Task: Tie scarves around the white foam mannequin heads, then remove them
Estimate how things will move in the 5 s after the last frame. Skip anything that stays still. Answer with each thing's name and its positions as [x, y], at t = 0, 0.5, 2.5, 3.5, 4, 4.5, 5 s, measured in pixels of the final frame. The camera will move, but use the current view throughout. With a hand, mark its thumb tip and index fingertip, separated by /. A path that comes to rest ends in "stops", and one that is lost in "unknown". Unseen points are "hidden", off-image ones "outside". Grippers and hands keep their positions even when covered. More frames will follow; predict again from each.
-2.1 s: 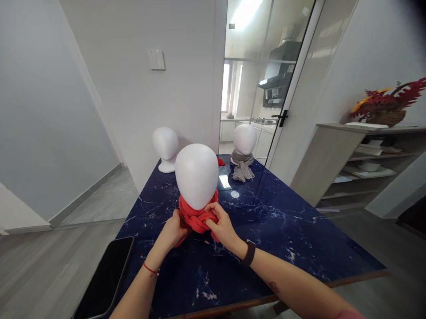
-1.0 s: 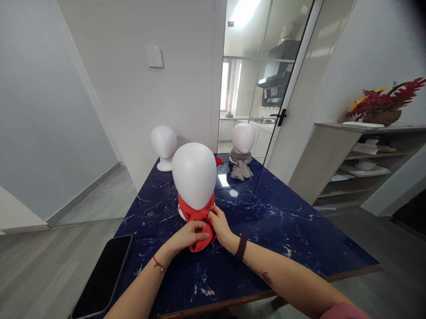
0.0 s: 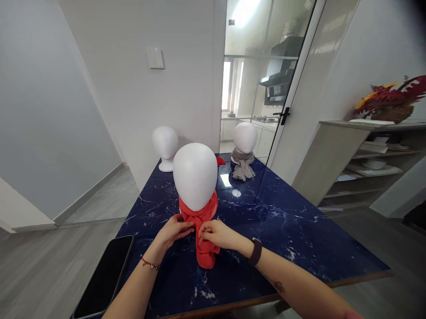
white foam mannequin head: [195, 175] [195, 175] [281, 150] [272, 150] stops
coral red scarf: [200, 221] [202, 224] [280, 185] [276, 184] [272, 184] [273, 184] [276, 181]
left hand: [196, 221]/[191, 218] [188, 217]/[185, 214] [222, 212]/[223, 206] stops
right hand: [204, 236]/[200, 240] [216, 208]/[211, 201] [286, 176]/[284, 177] [279, 173]/[277, 173] [277, 169]/[276, 172] [284, 169]/[282, 170] [280, 207]/[275, 207]

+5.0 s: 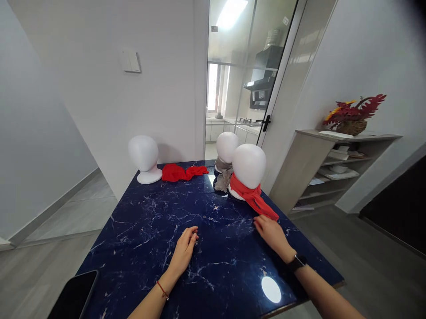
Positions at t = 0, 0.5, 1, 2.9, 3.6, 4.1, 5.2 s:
white foam mannequin head: [144, 156] [144, 156] [144, 156] hidden [164, 200] stops
bright red scarf: [182, 173] [182, 173] [182, 173] [212, 215] [218, 220] [220, 224] [215, 261]
right hand: [256, 224]/[252, 223] [216, 238]/[211, 239] [188, 192]/[185, 180] [230, 212]/[230, 203] [231, 212]/[230, 210] [239, 204]/[233, 208] [222, 278]/[209, 276]

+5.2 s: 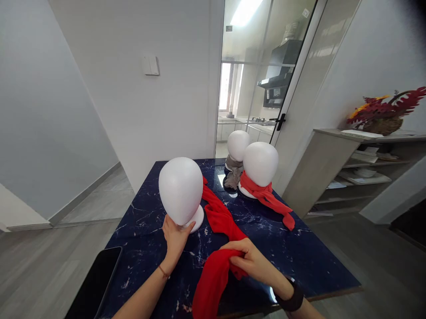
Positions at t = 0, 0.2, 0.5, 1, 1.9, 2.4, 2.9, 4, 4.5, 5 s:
bright red scarf: [225, 244] [232, 244] [221, 258] [224, 249] [207, 276] [247, 271] [197, 188] [210, 203] [200, 227] [196, 241]
left hand: [191, 225]/[172, 215] [202, 281]/[193, 249] unknown
right hand: [231, 263]/[218, 260] [220, 286]/[206, 280] [207, 299]/[195, 266] [265, 233]/[262, 235] [245, 287]/[237, 291] [301, 268]/[291, 268] [254, 170]/[256, 181] [211, 201]/[209, 203] [201, 236]/[202, 227] [195, 229]/[195, 230]

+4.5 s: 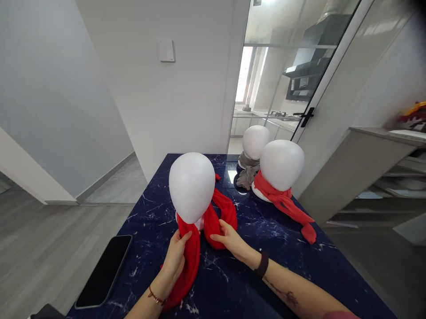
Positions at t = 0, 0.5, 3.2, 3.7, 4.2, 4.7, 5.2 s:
bright red scarf: [208, 226] [204, 240] [199, 219] [187, 233] [193, 226] [195, 238] [195, 240]
left hand: [194, 232]/[192, 226] [203, 226]/[203, 220] [174, 226]/[184, 227] [182, 225]/[188, 224] [187, 232]/[186, 223] [189, 232]/[188, 229] [185, 246]/[176, 226]
right hand: [209, 236]/[210, 226] [204, 229]/[203, 228] [272, 185]/[269, 183] [196, 147]/[199, 151] [235, 192]/[245, 205] [207, 241]/[201, 241] [198, 244]/[197, 241]

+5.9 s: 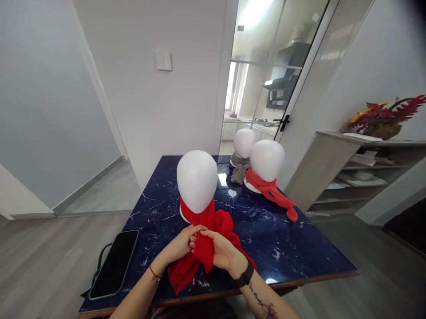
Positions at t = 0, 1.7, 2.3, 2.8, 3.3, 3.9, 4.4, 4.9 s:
bright red scarf: [204, 237] [163, 206] [189, 222] [194, 223] [200, 235] [196, 237] [200, 233] [201, 231]
right hand: [200, 232]/[194, 232] [121, 170]/[125, 190] [182, 134]/[183, 134] [229, 176]/[232, 175] [209, 229]/[205, 232] [206, 234]/[203, 235] [209, 231]/[202, 231] [203, 255]/[214, 232]

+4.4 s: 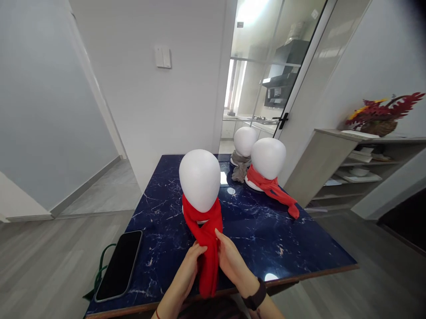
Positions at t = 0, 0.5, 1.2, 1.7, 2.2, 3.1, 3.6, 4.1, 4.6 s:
bright red scarf: [205, 232] [206, 230] [205, 230] [204, 229] [202, 227] [206, 226] [203, 225] [201, 217] [206, 223]
left hand: [208, 246]/[212, 237] [208, 234]/[214, 231] [203, 233]/[199, 233] [201, 227]/[205, 233] [205, 230]/[203, 233] [209, 230]/[207, 230] [207, 227]/[205, 228] [195, 231]/[190, 232] [209, 231]/[205, 225]
right hand: [214, 230]/[207, 230] [209, 253]/[219, 230] [221, 243]/[221, 243] [216, 250]/[212, 243] [210, 228]/[207, 225] [218, 210]/[211, 216] [215, 226]/[211, 221] [228, 192]/[227, 192] [215, 259]/[205, 254]

